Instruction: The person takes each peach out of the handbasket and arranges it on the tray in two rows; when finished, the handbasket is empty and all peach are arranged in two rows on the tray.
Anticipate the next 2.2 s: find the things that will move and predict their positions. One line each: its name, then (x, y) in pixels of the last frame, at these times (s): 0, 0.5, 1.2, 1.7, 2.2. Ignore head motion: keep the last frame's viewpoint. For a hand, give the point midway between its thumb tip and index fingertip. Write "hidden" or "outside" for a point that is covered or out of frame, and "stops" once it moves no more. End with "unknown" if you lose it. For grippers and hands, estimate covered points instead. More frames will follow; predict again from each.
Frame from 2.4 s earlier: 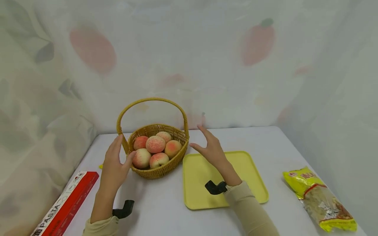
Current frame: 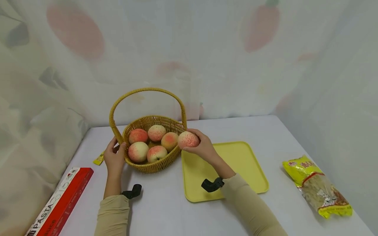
pink speckled peach: (188, 140) (191, 148) stops
right hand: (180, 139) (184, 147) (187, 143) (163, 136) (146, 151)

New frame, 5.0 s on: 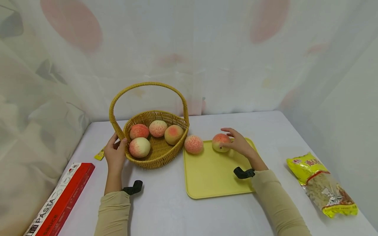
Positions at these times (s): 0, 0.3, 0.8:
right hand: (217, 136) (207, 124) (164, 126)

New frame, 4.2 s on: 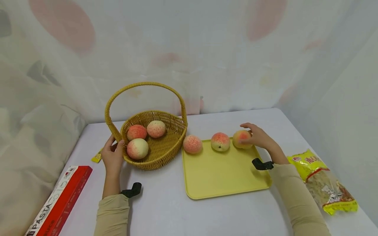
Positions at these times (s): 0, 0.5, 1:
right hand: (236, 133) (200, 121) (137, 137)

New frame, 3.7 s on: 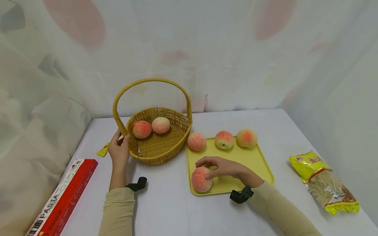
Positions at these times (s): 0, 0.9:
right hand: (196, 171) (155, 118)

